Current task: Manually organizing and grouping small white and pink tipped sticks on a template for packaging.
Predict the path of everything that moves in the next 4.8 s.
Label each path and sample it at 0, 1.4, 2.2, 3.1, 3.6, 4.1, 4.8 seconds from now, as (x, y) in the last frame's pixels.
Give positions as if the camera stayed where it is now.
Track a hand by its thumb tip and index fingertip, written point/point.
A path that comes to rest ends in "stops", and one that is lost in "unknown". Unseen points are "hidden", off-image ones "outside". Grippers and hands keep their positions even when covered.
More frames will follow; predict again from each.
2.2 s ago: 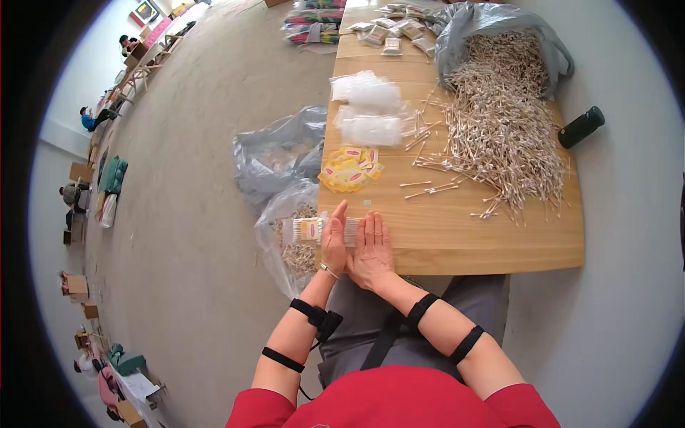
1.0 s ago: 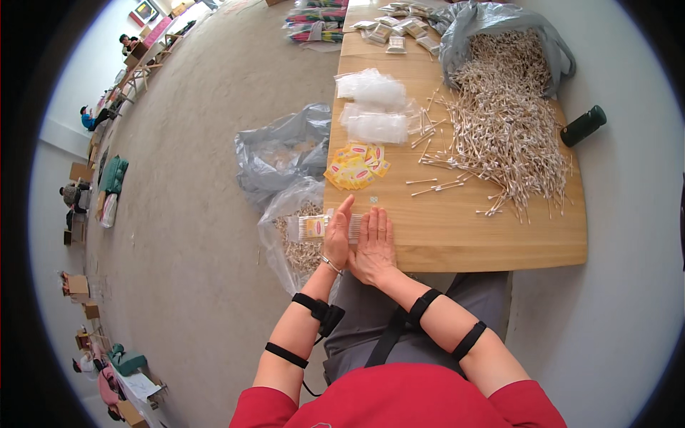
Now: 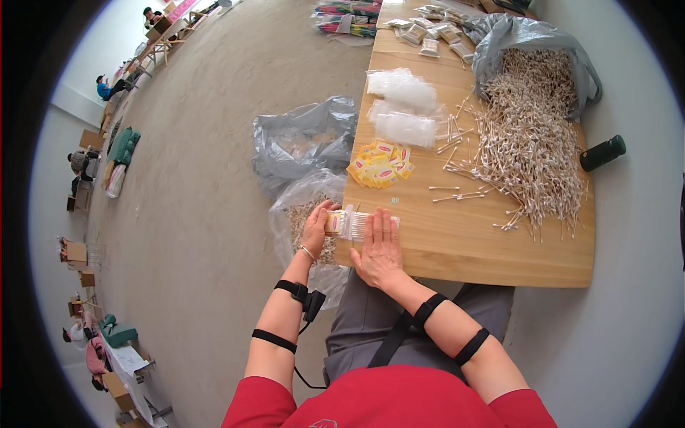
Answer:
left hand: (323, 207)/(331, 201) (319, 202)/(334, 196) (327, 201)/(340, 198) (338, 233)/(342, 234) (333, 219)/(335, 217) (340, 225)/(341, 225) (326, 232)/(327, 227)

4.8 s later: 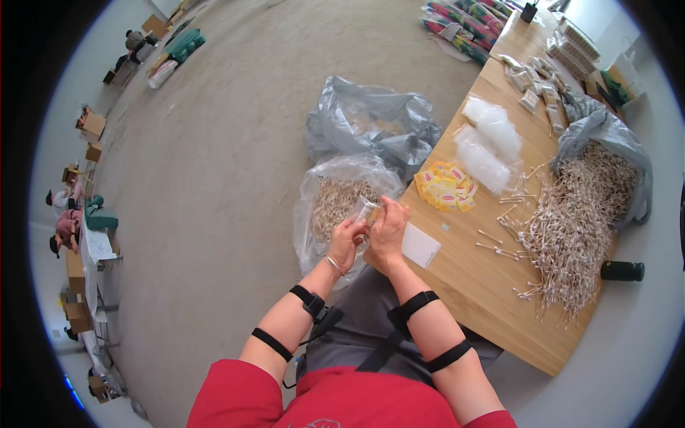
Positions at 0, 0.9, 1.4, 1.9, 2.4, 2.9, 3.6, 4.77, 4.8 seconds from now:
cotton swab packet with yellow label: (370, 213) (369, 215) (371, 211) (370, 214) (378, 210) (363, 204) (385, 217) (447, 293) (447, 294)
left hand: (363, 222)/(366, 217) (373, 222)/(374, 215) (377, 207)/(378, 207) (374, 219)/(372, 212) (379, 202)/(384, 205) (368, 199)/(369, 204) (386, 210)/(389, 209) (455, 307)/(464, 299) (454, 308)/(464, 299)
right hand: (382, 207)/(381, 197) (384, 204)/(384, 198) (385, 205)/(385, 198) (385, 205)/(386, 198) (382, 206)/(388, 197) (368, 204)/(380, 189) (429, 201)/(397, 191) (463, 301)/(467, 287) (463, 300)/(468, 287)

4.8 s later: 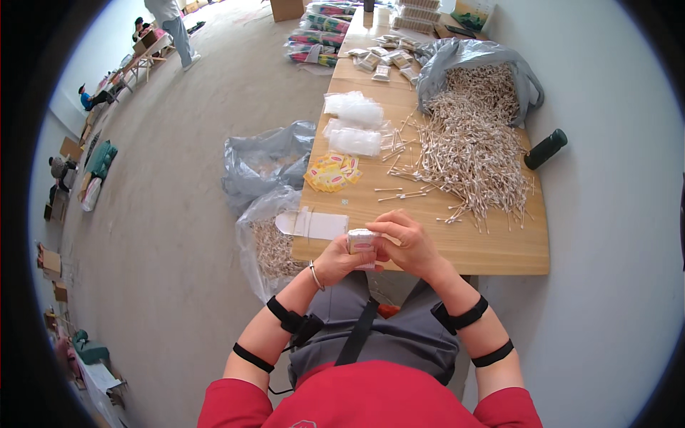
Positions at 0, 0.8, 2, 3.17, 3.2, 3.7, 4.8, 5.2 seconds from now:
cotton swab packet with yellow label: (361, 245) (360, 248) (363, 254) (373, 237) (373, 238) (379, 242) stops
right hand: (378, 243)/(371, 228) (375, 250)/(379, 241) (379, 245)/(377, 242) (381, 237)/(380, 233) (380, 237)/(379, 233) (383, 242)/(386, 241) (393, 245)/(388, 237) (397, 249)/(389, 239)

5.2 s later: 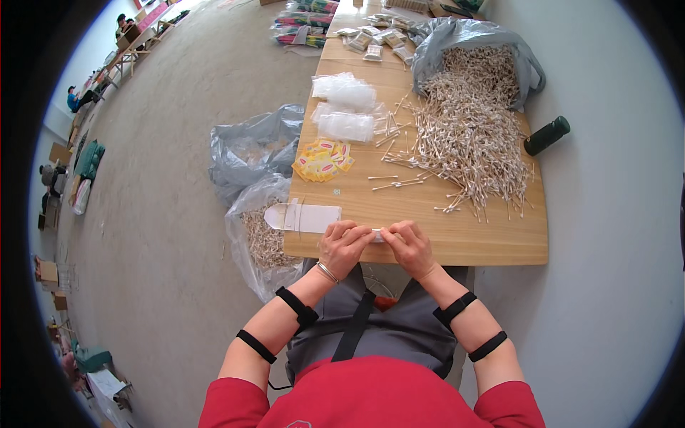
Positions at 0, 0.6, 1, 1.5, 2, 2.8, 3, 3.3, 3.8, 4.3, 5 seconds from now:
left hand: (363, 240)/(372, 234) (373, 234)/(369, 225) (369, 228)/(367, 228) (375, 227)/(370, 227) (367, 240)/(374, 235) (364, 230)/(362, 224) (364, 228)/(364, 224) (368, 230)/(366, 227) (366, 233)/(364, 229) (369, 230)/(367, 227) (359, 218)/(358, 222)
right hand: (392, 241)/(384, 231) (384, 232)/(385, 222) (381, 230)/(383, 231) (380, 227)/(382, 227) (395, 237)/(387, 230) (383, 232)/(384, 222) (382, 229)/(383, 225) (380, 228)/(379, 226) (380, 231)/(382, 230) (380, 232)/(382, 229) (374, 216)/(372, 220)

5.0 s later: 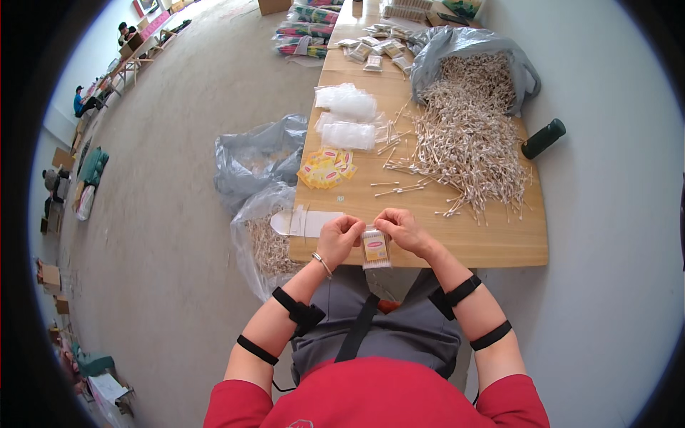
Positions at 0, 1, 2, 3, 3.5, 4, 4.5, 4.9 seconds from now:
cotton swab packet with yellow label: (375, 247) (372, 249) (404, 73) stops
small empty clear plastic bag: hidden hidden (358, 139) (298, 227) (287, 223) (274, 211) stops
left hand: (363, 223)/(362, 227) (372, 253)/(375, 232) (344, 238)/(342, 231) (302, 223)/(298, 219) (285, 221)/(281, 219) (282, 220)/(268, 215) (276, 218)/(270, 219) (270, 218)/(266, 222)
right hand: (377, 221)/(375, 225) (378, 232)/(378, 237) (377, 145)/(382, 147) (302, 219)/(301, 222) (292, 222)/(297, 223) (287, 210)/(293, 213) (283, 215)/(288, 218) (283, 220)/(289, 220)

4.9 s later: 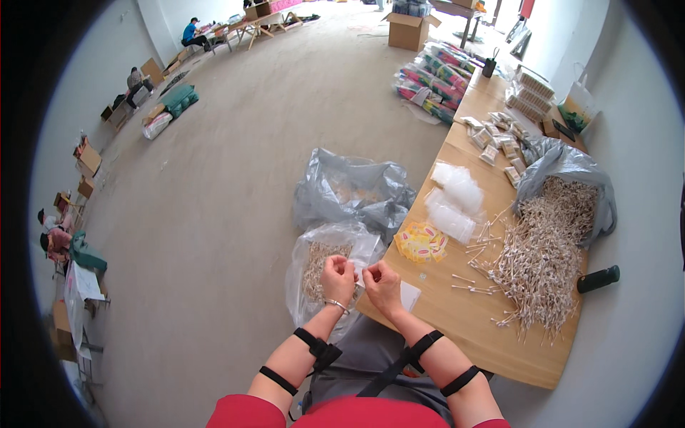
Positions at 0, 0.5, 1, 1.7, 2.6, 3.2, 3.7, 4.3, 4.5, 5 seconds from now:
small empty clear plastic bag: (362, 260) (350, 257) (345, 254) (353, 264) (364, 271) stops
few loose cotton swabs: (471, 285) (471, 285) (471, 285) (471, 285) (469, 284) (458, 300) (458, 300) (450, 301) (456, 297) (450, 297)
small bunch of cotton swabs: hidden hidden hidden hidden (481, 267) (481, 267) (481, 267) (481, 267) (480, 265) (452, 294)
left hand: (352, 260)/(347, 262) (349, 265)/(340, 265) (339, 260)/(340, 264) (353, 276)/(354, 279) (377, 291)/(371, 280) (445, 289)/(449, 284) (439, 298)/(441, 296) (442, 304)/(449, 292) (442, 306)/(450, 298) (441, 302)/(449, 283)
right hand: (366, 270)/(370, 272) (357, 267)/(360, 266) (360, 256)/(363, 256) (371, 263)/(371, 261) (469, 285)/(471, 272) (458, 314)/(457, 306) (464, 309)/(462, 304) (444, 304)/(445, 297) (475, 275)/(479, 268) (454, 285)/(452, 280)

